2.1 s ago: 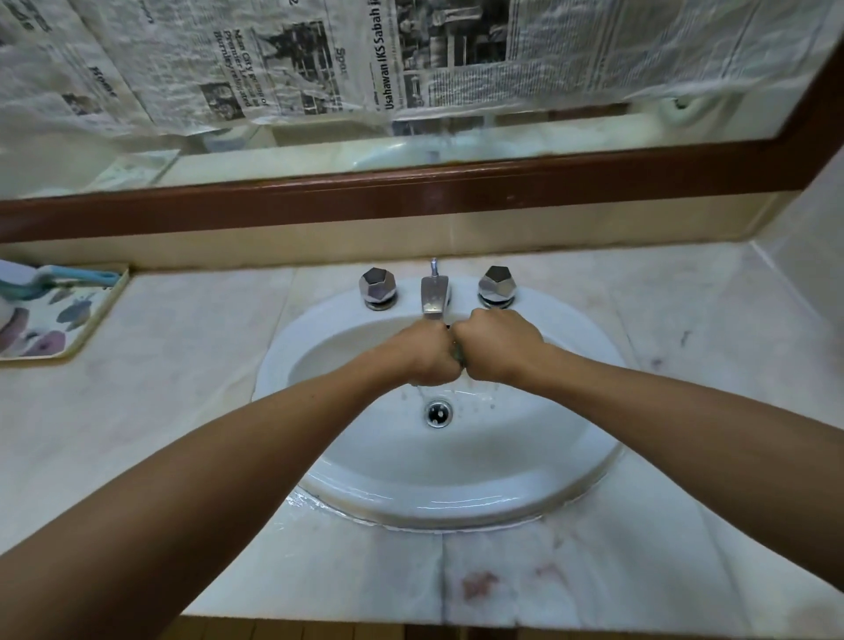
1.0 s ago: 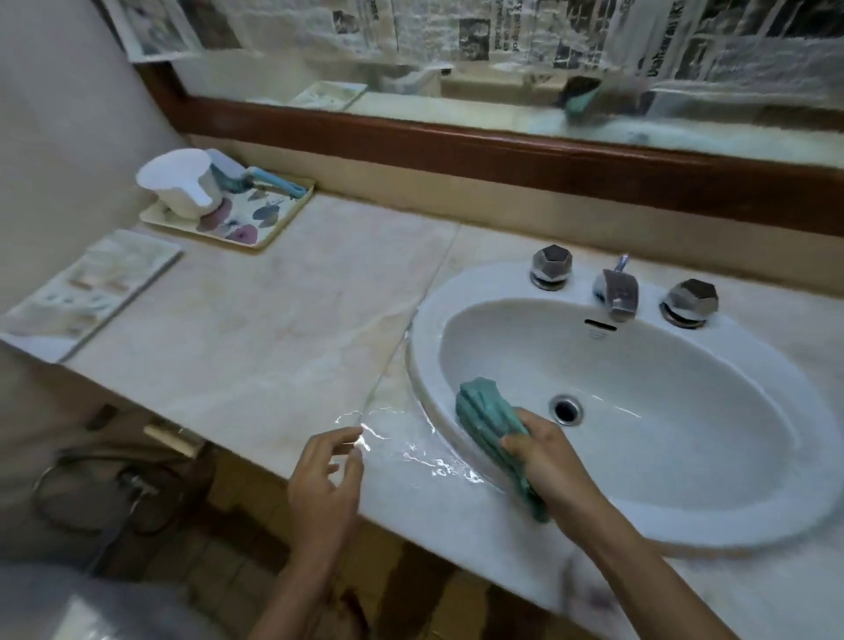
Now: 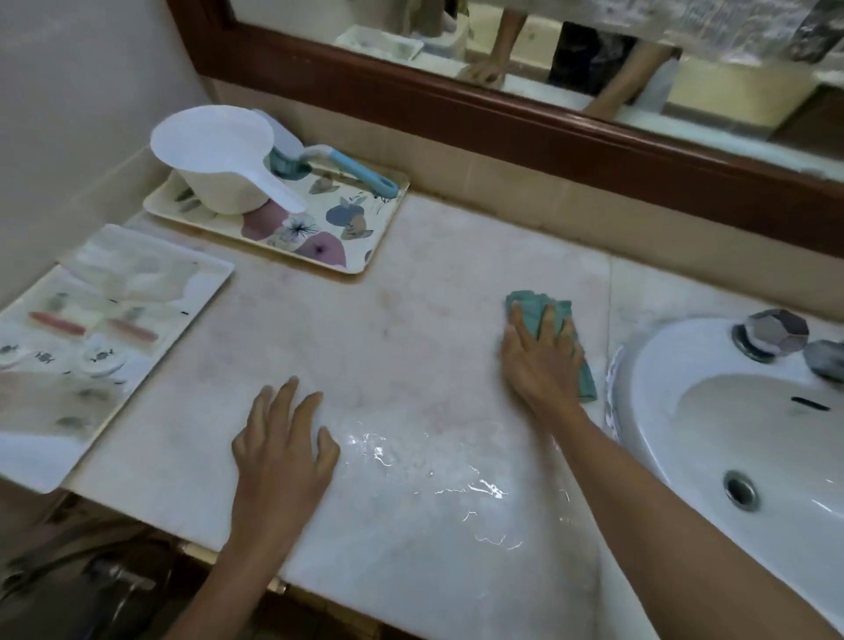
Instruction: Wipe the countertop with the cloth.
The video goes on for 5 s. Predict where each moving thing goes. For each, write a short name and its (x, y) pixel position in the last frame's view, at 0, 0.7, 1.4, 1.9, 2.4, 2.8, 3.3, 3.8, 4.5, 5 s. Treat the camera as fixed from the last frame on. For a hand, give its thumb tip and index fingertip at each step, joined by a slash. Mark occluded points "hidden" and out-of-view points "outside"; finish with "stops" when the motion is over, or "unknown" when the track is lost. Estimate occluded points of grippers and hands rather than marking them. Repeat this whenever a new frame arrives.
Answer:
green cloth: (551, 337) (498, 350) (559, 423) (589, 440) outside outside outside outside outside outside
left hand: (320, 435)/(312, 404) (315, 436)/(310, 403) (297, 437)/(314, 404) (411, 492)/(431, 484) (608, 586)/(607, 552) outside outside outside outside outside
right hand: (511, 329)/(518, 300) (468, 353)/(478, 319) (527, 423)/(541, 383) (563, 444)/(571, 402) outside outside outside outside outside outside

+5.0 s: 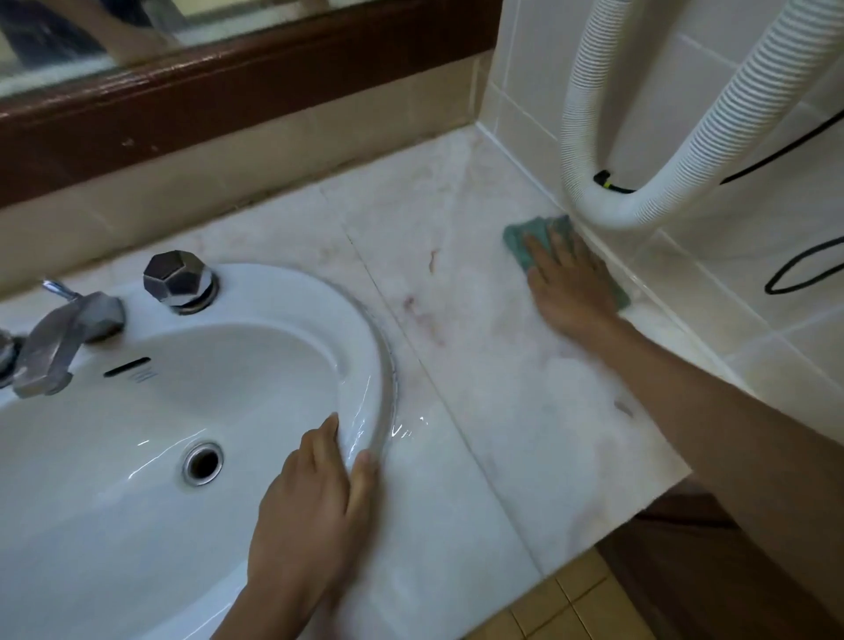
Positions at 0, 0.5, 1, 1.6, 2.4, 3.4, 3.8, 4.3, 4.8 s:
green cloth: (559, 259) (439, 442) (531, 487) outside outside outside outside (39, 503) (520, 436)
left hand: (364, 455)/(340, 410) (348, 446)/(350, 430) outside outside outside outside outside outside (343, 522)/(333, 436)
right hand: (533, 262)/(533, 230) (390, 460)/(410, 403) (495, 501)/(504, 439) outside outside outside outside (23, 590)/(15, 527) (540, 442)/(524, 446)

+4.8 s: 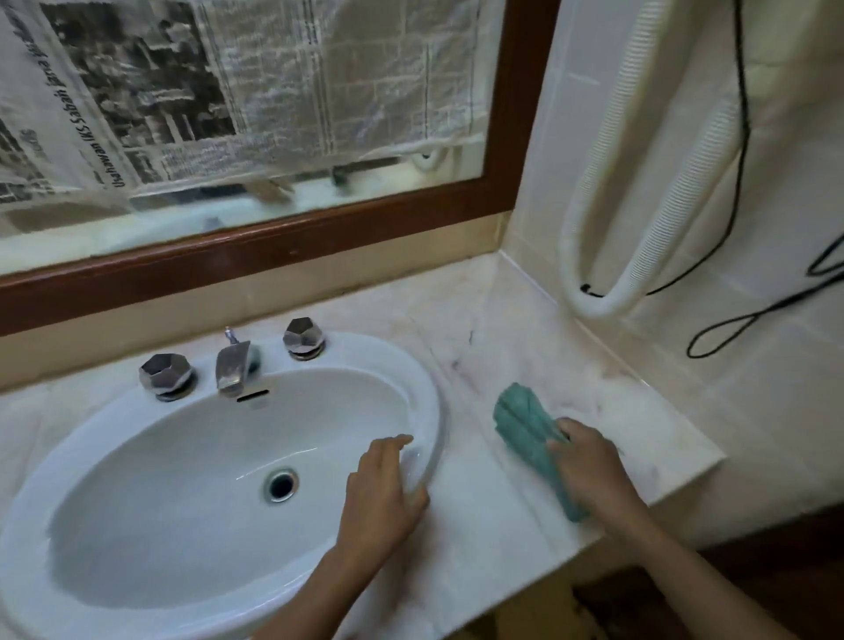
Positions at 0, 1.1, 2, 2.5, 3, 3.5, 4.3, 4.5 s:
green cloth: (539, 443) (455, 324) (492, 497) (595, 434) outside outside outside outside
left hand: (423, 490)/(410, 442) (451, 416)/(421, 383) (441, 416)/(419, 391) (421, 514)/(402, 472) outside outside outside outside
right hand: (553, 447)/(543, 450) (443, 333)/(439, 312) (467, 529)/(468, 479) (570, 446)/(584, 415) outside/(314, 628) outside outside outside

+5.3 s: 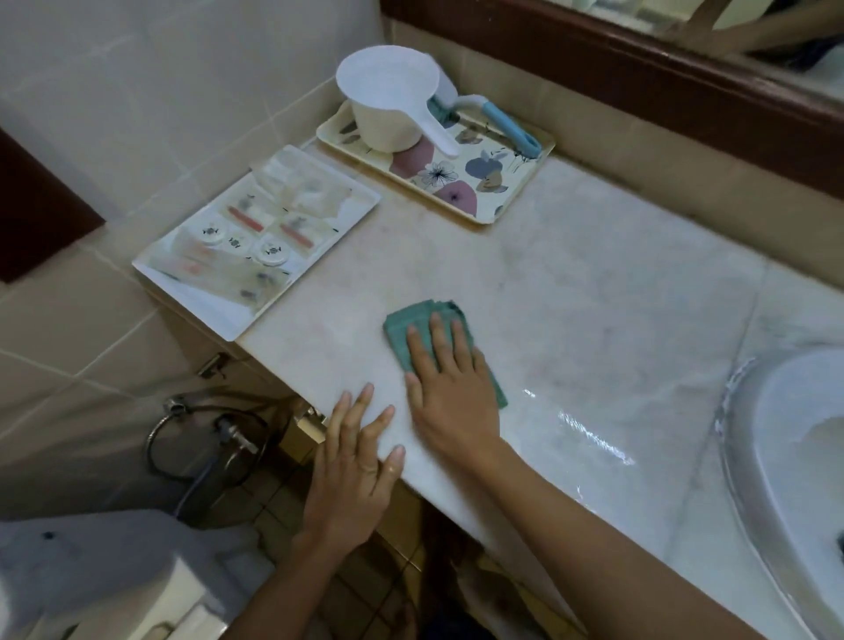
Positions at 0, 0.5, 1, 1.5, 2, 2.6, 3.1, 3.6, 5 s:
green cloth: (440, 348) (731, 581) outside outside outside outside outside outside outside
left hand: (399, 447)/(391, 411) (409, 450)/(394, 415) outside outside outside outside outside outside outside
right hand: (412, 372)/(417, 326) (728, 615)/(726, 549) outside outside outside outside outside outside outside

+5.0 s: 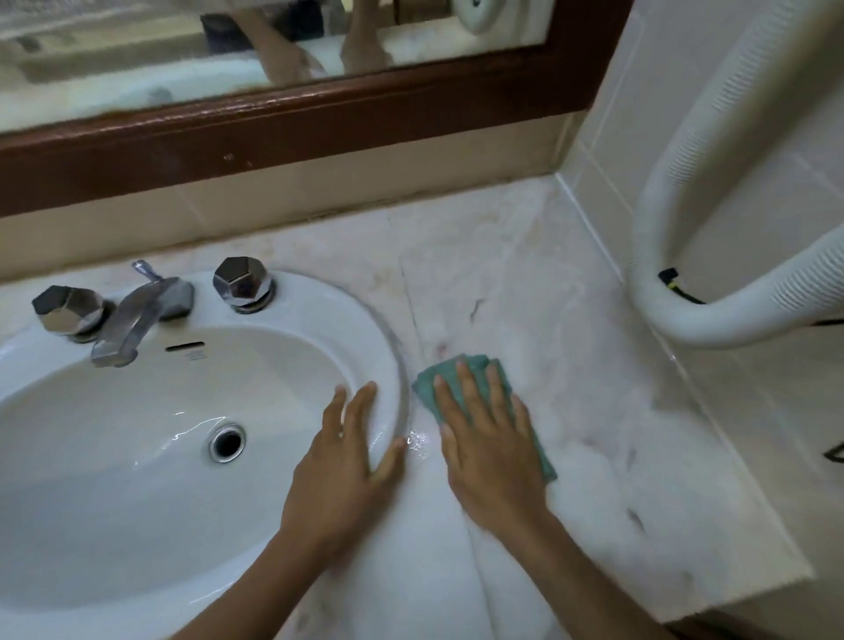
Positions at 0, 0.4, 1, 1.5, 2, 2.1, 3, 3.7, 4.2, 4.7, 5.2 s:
green cloth: (480, 409) (610, 344) (621, 417) (568, 494) (410, 602) (423, 604) outside outside outside outside outside
left hand: (404, 439)/(368, 378) (404, 437)/(370, 380) (400, 440)/(371, 387) (395, 450)/(371, 397) (284, 586)/(283, 524) (209, 639)/(220, 564) outside outside outside outside outside
right hand: (449, 426)/(443, 381) (574, 340)/(589, 309) (585, 413)/(597, 379) (534, 512)/(536, 452) (363, 638)/(375, 559) outside/(393, 568) outside outside outside outside outside

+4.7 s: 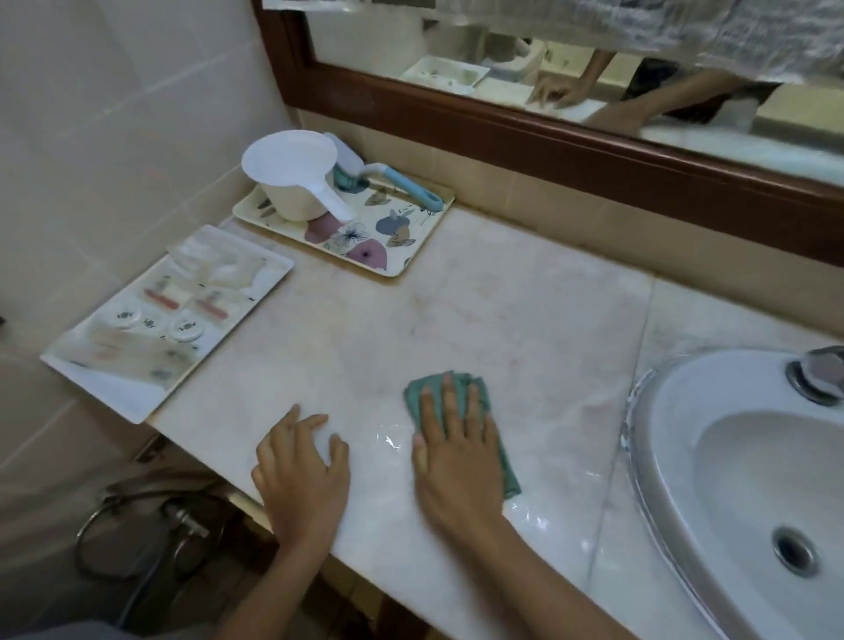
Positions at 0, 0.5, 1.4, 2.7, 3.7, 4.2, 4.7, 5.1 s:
green cloth: (459, 422) (461, 384) (569, 611) outside outside outside outside outside
left hand: (335, 442)/(324, 421) (269, 414)/(265, 391) (262, 416)/(264, 393) outside outside outside outside outside
right hand: (420, 436)/(430, 392) (437, 397)/(436, 357) (526, 612)/(548, 548) outside outside outside outside outside

